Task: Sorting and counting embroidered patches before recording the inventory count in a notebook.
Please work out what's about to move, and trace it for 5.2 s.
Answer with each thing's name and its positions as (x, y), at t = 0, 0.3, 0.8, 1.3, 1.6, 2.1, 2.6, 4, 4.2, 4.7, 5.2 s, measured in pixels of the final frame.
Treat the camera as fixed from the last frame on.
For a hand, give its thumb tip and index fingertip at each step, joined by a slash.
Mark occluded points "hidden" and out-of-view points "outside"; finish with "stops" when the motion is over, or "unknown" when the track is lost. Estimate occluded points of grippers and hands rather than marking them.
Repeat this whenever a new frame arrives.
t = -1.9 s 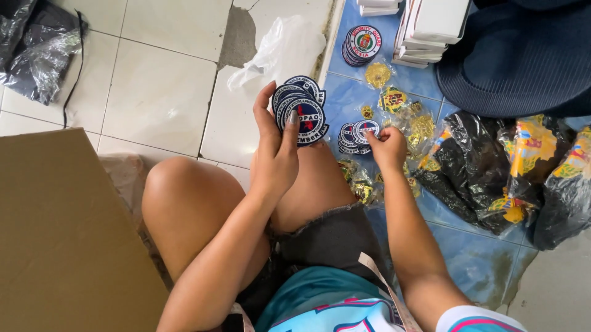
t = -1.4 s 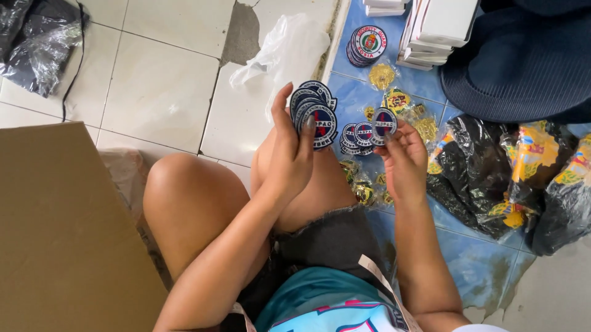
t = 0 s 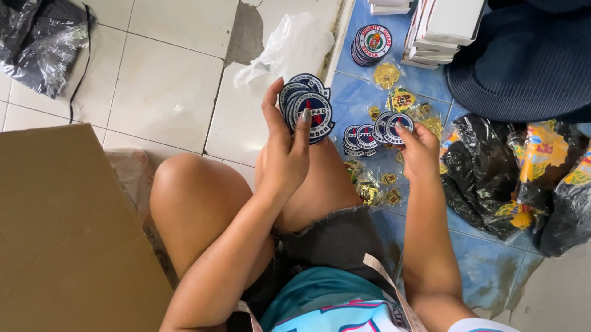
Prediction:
stack of navy embroidered patches: (306, 109) (323, 115) (325, 112) (337, 115) (320, 107) (310, 106) (321, 111) (321, 115) (322, 113) (331, 121) (311, 112)
round navy member patch: (398, 128) (387, 131) (365, 124) (338, 128) (320, 121) hidden hidden hidden hidden hidden hidden
round navy member patch: hidden hidden hidden hidden (373, 139) (375, 131) (340, 129) hidden hidden hidden hidden
round navy member patch: hidden hidden hidden hidden hidden hidden hidden (387, 130) (345, 131) (336, 138) hidden
left hand: (303, 113)/(280, 79) (325, 119)/(315, 83) (324, 125)/(312, 85) (341, 129)/(328, 80) (318, 117)/(298, 70) (308, 120)/(282, 79) (312, 118)/(308, 83) (319, 119)/(310, 81) (321, 118)/(326, 87) (349, 132)/(340, 100) (319, 117)/(312, 90)
right hand: (397, 125)/(401, 123) (384, 131)/(391, 122) (378, 116)/(370, 109) (353, 122)/(360, 124) (398, 112)/(399, 110) (377, 130)/(381, 131) (350, 126)/(358, 117) (392, 123)/(398, 111) (347, 126)/(361, 117) (372, 116)/(371, 121) (372, 133)/(378, 130)

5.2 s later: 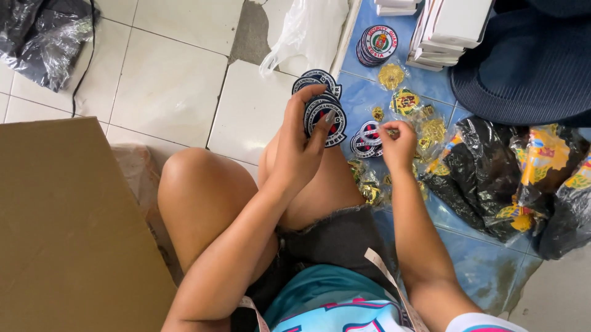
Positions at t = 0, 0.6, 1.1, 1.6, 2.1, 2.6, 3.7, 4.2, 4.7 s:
stack of navy embroidered patches: (319, 109) (341, 116) (323, 107) (321, 113) (330, 110) (328, 107) (325, 109) (336, 111) (342, 135)
round navy member patch: (371, 133) (350, 132) (329, 121) hidden hidden hidden hidden hidden hidden
round navy member patch: hidden hidden (369, 141) (402, 127) (359, 132) (388, 111) hidden hidden hidden
round navy member patch: hidden hidden hidden (363, 147) (363, 147) (363, 147) (393, 132) (355, 137) hidden
left hand: (328, 114)/(321, 86) (357, 125)/(350, 96) (330, 111)/(326, 84) (326, 113)/(324, 90) (343, 118)/(339, 93) (328, 109)/(329, 84) (336, 113)/(323, 81) (333, 115)/(318, 86) (361, 158)/(333, 109)
right hand: (377, 131)/(383, 128) (366, 123)/(373, 128) (363, 145)/(379, 137) (404, 122)/(402, 116) (364, 124)/(372, 114) (397, 111)/(400, 110) (399, 127)/(410, 120) (363, 132)/(373, 118) (376, 124)/(356, 99)

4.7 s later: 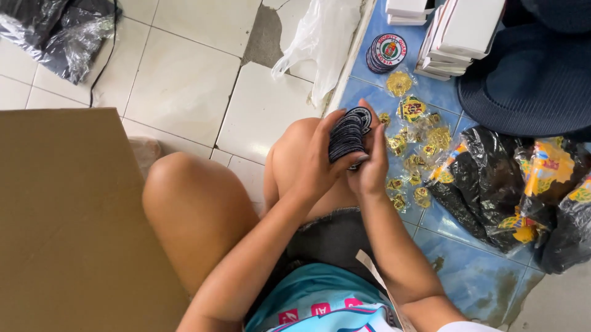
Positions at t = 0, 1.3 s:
left hand: (368, 158)/(342, 109) (336, 131)/(352, 107)
right hand: (383, 126)/(364, 102) (358, 114)/(342, 120)

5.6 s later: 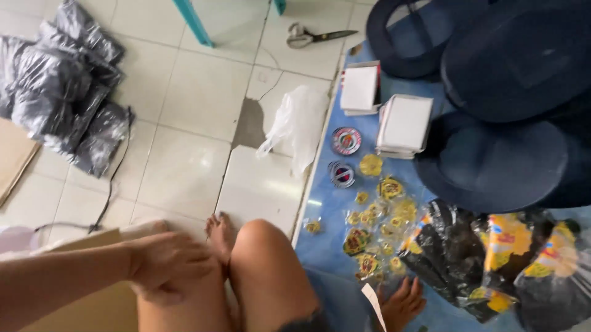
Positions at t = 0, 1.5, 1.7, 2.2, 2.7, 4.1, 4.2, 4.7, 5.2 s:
left hand: outside/(182, 319) (75, 216)/(86, 208) (11, 178)/(28, 166) outside outside unknown
right hand: (380, 292)/(400, 280) (97, 19)/(97, 19) outside unknown

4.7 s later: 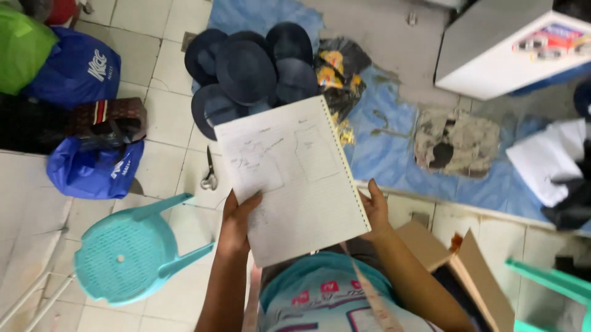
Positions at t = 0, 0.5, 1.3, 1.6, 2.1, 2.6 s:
spiral notebook with shirt sketches: (292, 181) (232, 154) (303, 216) (316, 223) (306, 224) (314, 222)
pen with black cap: hidden hidden outside outside (335, 289) (327, 249)
turquoise plastic stool: (125, 257) (125, 257) (125, 257) (266, 329) (315, 287) (307, 243)
left hand: (255, 198)/(253, 181) (224, 183)/(214, 180) outside outside (333, 282)/(329, 272) (327, 245)/(324, 240)
right hand: (374, 183)/(343, 183) (281, 149)/(274, 139) (312, 197)/(308, 199) (319, 202)/(312, 205) (305, 199)/(299, 201) (308, 208)/(299, 210)

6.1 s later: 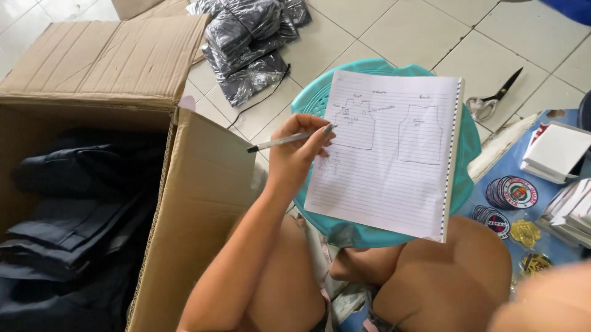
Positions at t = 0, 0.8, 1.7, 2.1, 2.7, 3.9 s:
pen with black cap: (291, 138) (295, 133) (293, 156) (293, 154) (293, 153) (309, 147)
left hand: (328, 127)/(324, 126) (342, 125)/(324, 142) (323, 146)/(307, 165) (324, 148)/(308, 167) (326, 148)/(309, 167) (342, 143)/(322, 164)

